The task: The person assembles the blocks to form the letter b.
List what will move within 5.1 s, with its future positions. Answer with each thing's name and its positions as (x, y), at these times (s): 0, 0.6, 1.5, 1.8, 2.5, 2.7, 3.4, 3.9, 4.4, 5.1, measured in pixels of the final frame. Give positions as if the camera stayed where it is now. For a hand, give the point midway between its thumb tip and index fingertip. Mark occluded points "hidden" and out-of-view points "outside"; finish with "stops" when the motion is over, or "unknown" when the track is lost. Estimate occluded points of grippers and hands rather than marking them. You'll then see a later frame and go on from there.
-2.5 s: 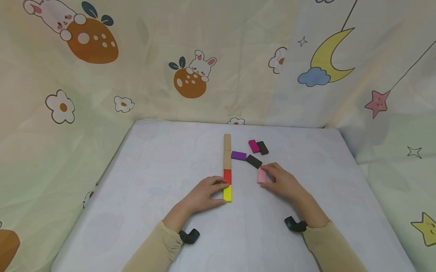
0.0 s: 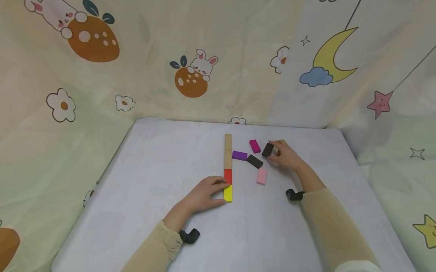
dark brown block: (268, 150) (267, 165) (255, 189) stops
right hand: (271, 150) (269, 167) (259, 193) (258, 196) (257, 197) (257, 198) (270, 164) (264, 149) (259, 147) (262, 146)

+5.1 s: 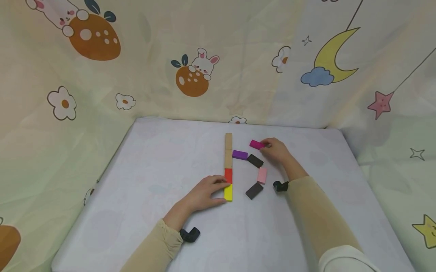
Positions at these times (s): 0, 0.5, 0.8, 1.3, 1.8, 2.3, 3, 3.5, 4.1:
magenta block: (257, 144) (252, 156) (245, 175) (239, 192) (242, 193) stops
right hand: (263, 146) (258, 158) (251, 177) (245, 195) (247, 196) (247, 197) (248, 196) (251, 196) (255, 184)

